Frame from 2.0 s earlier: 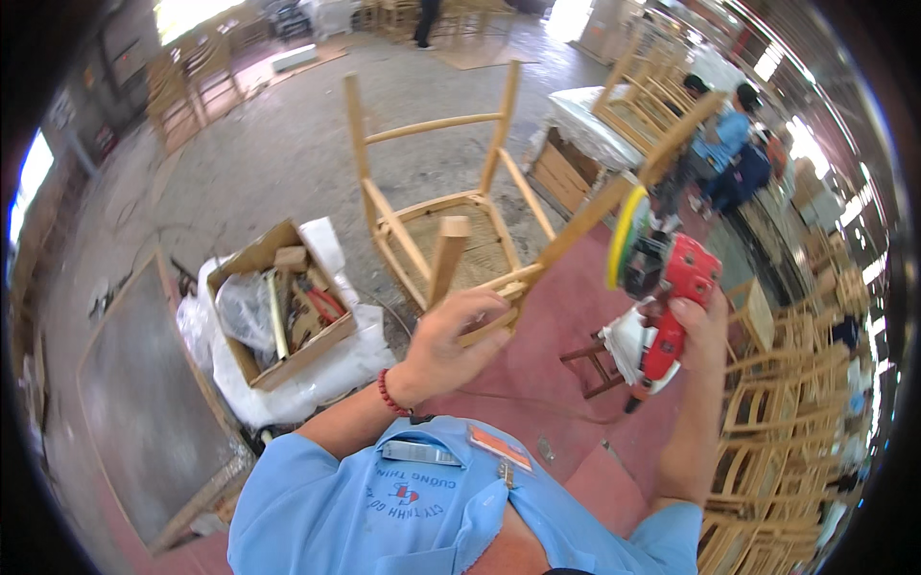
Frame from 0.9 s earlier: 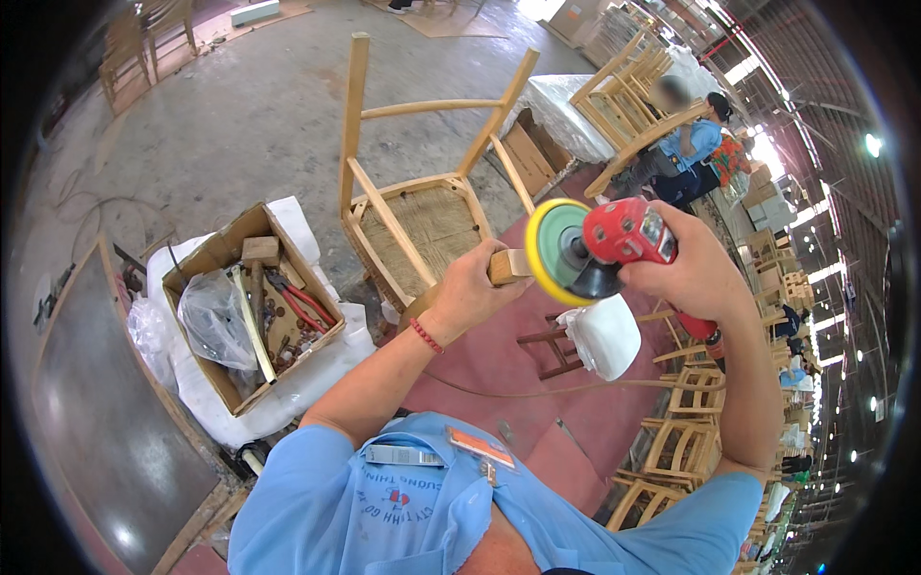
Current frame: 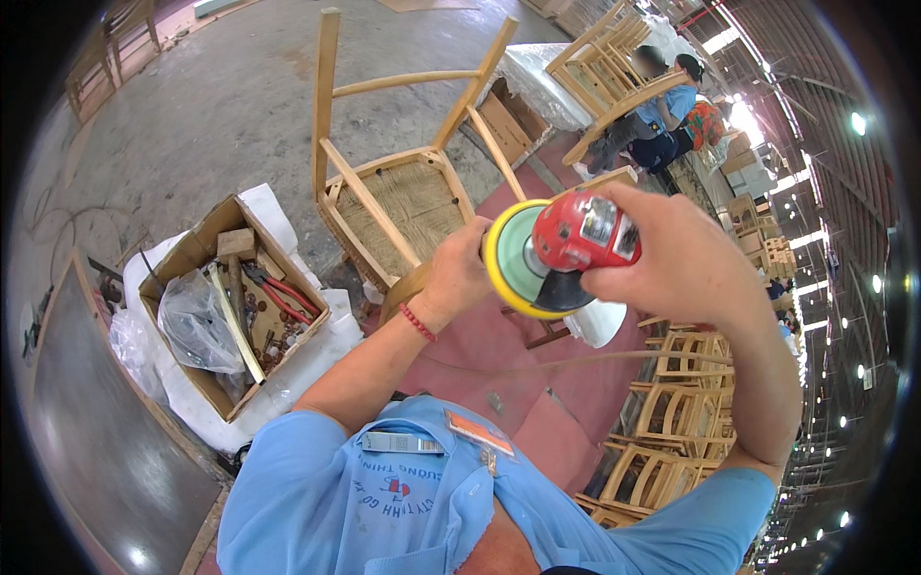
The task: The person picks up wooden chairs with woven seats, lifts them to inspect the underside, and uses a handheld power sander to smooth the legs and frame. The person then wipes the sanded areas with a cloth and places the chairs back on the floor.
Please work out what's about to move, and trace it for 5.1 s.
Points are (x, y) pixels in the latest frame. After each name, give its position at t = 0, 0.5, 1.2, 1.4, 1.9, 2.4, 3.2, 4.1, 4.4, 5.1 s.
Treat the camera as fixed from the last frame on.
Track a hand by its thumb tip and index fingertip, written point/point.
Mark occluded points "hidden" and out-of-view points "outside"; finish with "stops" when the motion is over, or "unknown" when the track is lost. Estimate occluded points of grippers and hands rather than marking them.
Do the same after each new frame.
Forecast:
red power sander with yellow pad: (576, 241) (586, 272) (588, 243) (623, 185) (553, 155) (702, 186) (671, 179) (669, 104) (614, 36) (549, 10)
left hand: (517, 263)/(499, 234) (513, 264)/(498, 235) (508, 255)/(487, 227) (505, 248)/(481, 229) (487, 254)/(468, 228) (519, 263)/(513, 256) (507, 274)/(502, 261) (509, 266)/(503, 266) (511, 273)/(511, 271) (522, 275)/(511, 275)
right hand: (611, 274)/(607, 204) (605, 319)/(615, 248) (618, 272)/(615, 205) (641, 221)/(635, 163) (576, 184)/(561, 132) (707, 197)/(705, 181) (678, 190)/(676, 181) (670, 109)/(669, 104) (615, 40)/(616, 42) (550, 11)/(554, 15)

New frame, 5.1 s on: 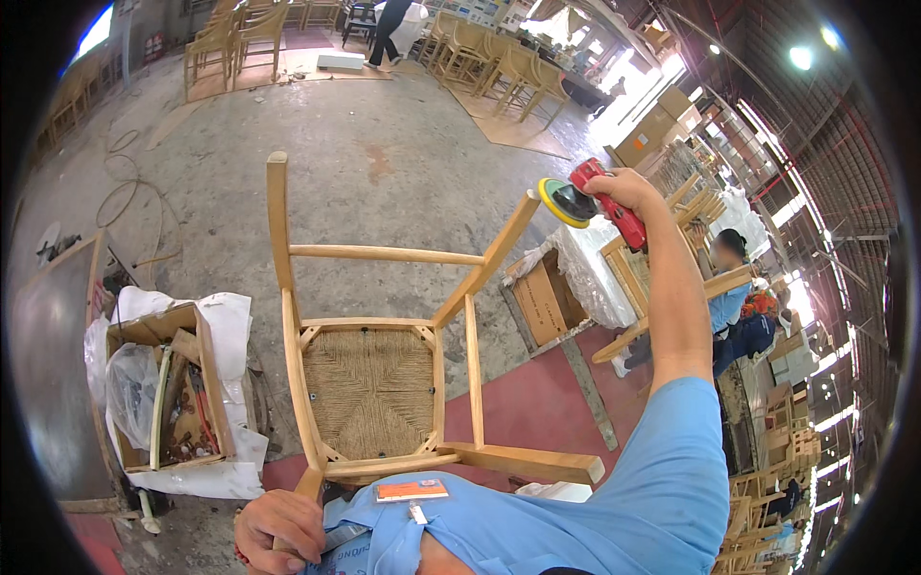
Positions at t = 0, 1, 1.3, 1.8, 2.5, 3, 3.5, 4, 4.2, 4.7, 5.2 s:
red power sander with yellow pad: (590, 187) (363, 109) (332, 116) (635, 236) outside (276, 554) (166, 358) (215, 328) (215, 328) (182, 343) (182, 343)
white plastic applicator tool: (147, 513) (147, 513) (147, 513) (147, 513) (147, 513) (147, 513) (147, 513) (147, 513) (147, 513) (150, 502) (144, 546)
left hand: (300, 572)/(310, 559) (332, 557)/(342, 556) (330, 557)/(337, 553) (323, 556)/(332, 554) (295, 512)/(299, 498) (105, 477)/(107, 465) (129, 522)/(131, 517) (150, 530)/(150, 530) (151, 520)/(149, 521) (164, 500)/(158, 506) (151, 543)/(154, 524)
right hand: (588, 190)/(596, 195) (351, 116)/(375, 112) (332, 119)/(352, 115) (632, 241)/(639, 233) outside (291, 574)/(291, 543) (170, 330)/(170, 337) (226, 308)/(213, 322) (226, 307)/(220, 319) (256, 470)/(256, 456) (272, 574)/(254, 556)

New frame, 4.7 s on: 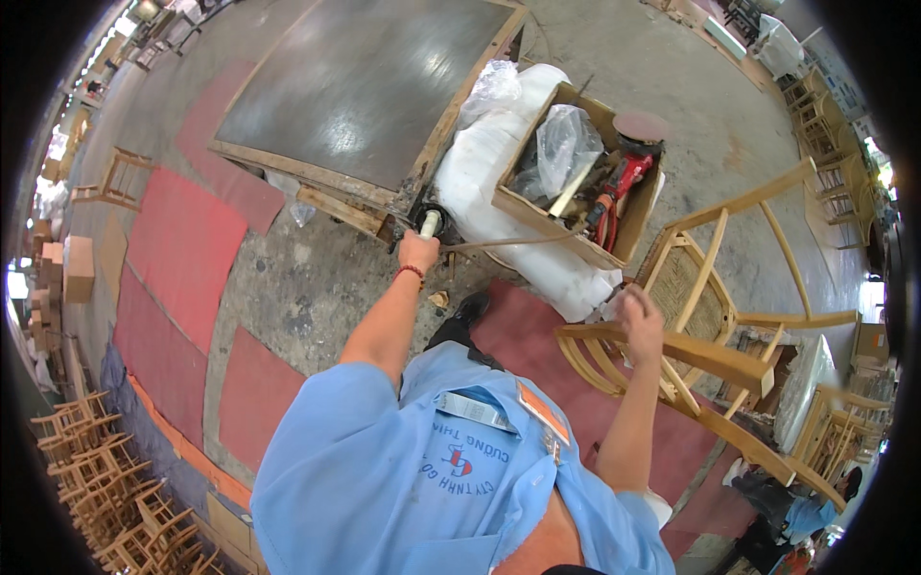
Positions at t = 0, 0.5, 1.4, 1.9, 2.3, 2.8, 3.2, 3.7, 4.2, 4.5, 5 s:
white plastic applicator tool: (429, 227) (492, 264) (812, 431) (790, 419) (803, 387) (800, 417) (802, 539) (798, 493) (809, 485) (804, 492) (807, 478)
left hand: (436, 237)/(413, 235) (469, 267)/(484, 254) (722, 388)/(748, 339) (730, 401)/(740, 373) (729, 398)/(738, 373) (728, 399)/(739, 374) (720, 385)/(728, 366) (716, 361)/(724, 347) (714, 366)/(724, 350) (713, 368)/(725, 353) (714, 380)/(723, 359)
right hand: (628, 298)/(625, 288) (611, 389)/(621, 364) (791, 425)/(815, 411) (764, 410)/(782, 403) (774, 384)/(797, 368) (772, 406)/(796, 396) (804, 525)/(811, 525) (792, 484)/(800, 483) (801, 476)/(808, 474) (797, 482)/(804, 482) (799, 472)/(802, 472)

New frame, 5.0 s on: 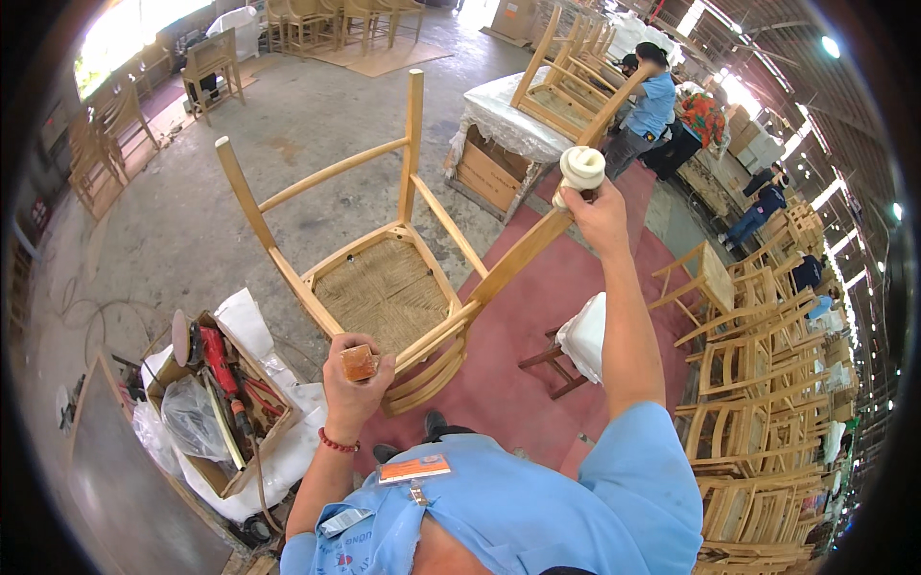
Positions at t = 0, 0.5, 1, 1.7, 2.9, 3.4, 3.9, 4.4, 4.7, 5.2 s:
white plastic applicator tool: (578, 172) (478, 44) (430, 50) (438, 49) (222, 115) (223, 110) (203, 359) (254, 506) (278, 524) (273, 513)
left hand: (393, 359)/(371, 346) (322, 365)/(387, 359) (336, 369)/(390, 378) (340, 370)/(393, 380) (355, 369)/(403, 373) (339, 357)/(358, 355) (179, 430)/(215, 389) (262, 513)/(260, 507) (291, 527)/(290, 528) (279, 512)/(280, 517)
right hand: (565, 189)/(570, 177) (457, 53)/(468, 52) (419, 59)/(431, 55) (427, 59)/(437, 55) (219, 128)/(222, 116) (216, 127)/(211, 108) (217, 394)/(180, 390) (179, 558)/(127, 514) (173, 544)/(118, 499) (154, 546)/(102, 469)

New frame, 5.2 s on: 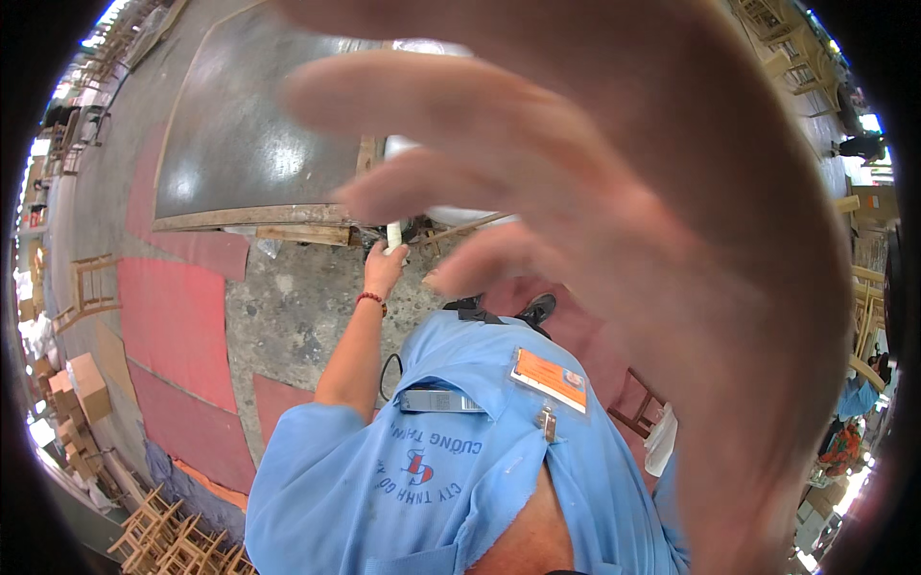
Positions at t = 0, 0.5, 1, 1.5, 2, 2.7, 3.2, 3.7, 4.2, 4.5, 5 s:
white plastic applicator tool: (393, 237) (393, 234) (391, 237) (389, 216) hidden hidden hidden hidden hidden hidden hidden
left hand: (405, 246)/(394, 245) (404, 248)/(390, 254) (403, 248)/(378, 251) (361, 327)/(373, 326) (498, 403)/(503, 398) (390, 549)/(401, 544) (311, 554)/(319, 549) (303, 553)/(308, 550) (236, 571)/(241, 570) outside outside
right hand: (510, 376)/(481, 164) (640, 245)/(630, 165) (643, 285)/(647, 246) (544, 459)/(559, 446) (354, 558)/(356, 545) (250, 454)/(252, 447) (226, 521)/(239, 512) (199, 500)/(199, 492) (199, 494)/(201, 490) (174, 528)/(176, 525) (181, 511)/(182, 510)

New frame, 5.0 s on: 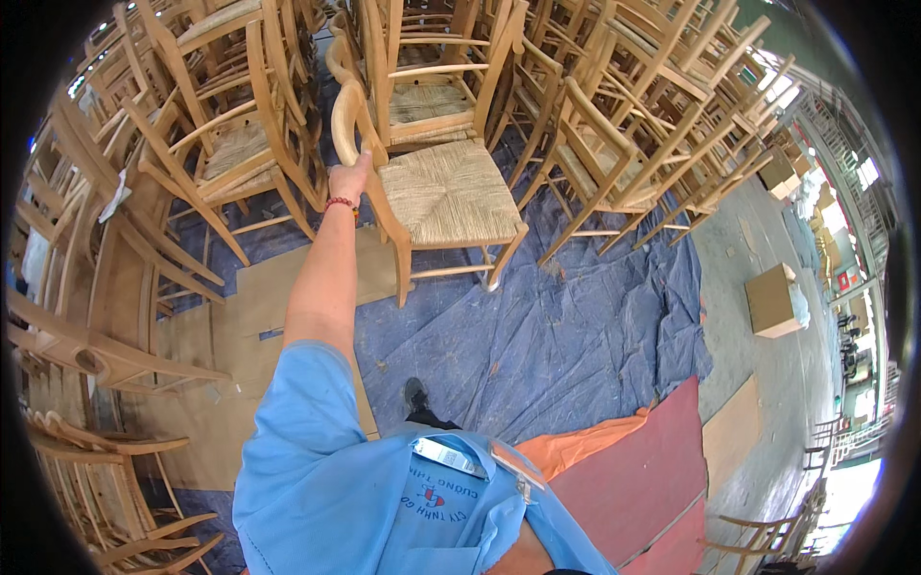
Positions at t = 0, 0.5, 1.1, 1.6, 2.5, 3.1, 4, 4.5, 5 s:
wooden chair with woven seat: (439, 197) (433, 219) (446, 302) (409, 317) (328, 572) outside hidden hidden hidden
left hand: (368, 152)/(357, 167) (370, 247)/(352, 243) (385, 459)/(375, 434) (434, 543)/(416, 529) outside outside unknown
right hand: (536, 486)/(533, 492) (555, 318)/(556, 324) (520, 197)/(500, 210) (426, 162)/(407, 186) unknown

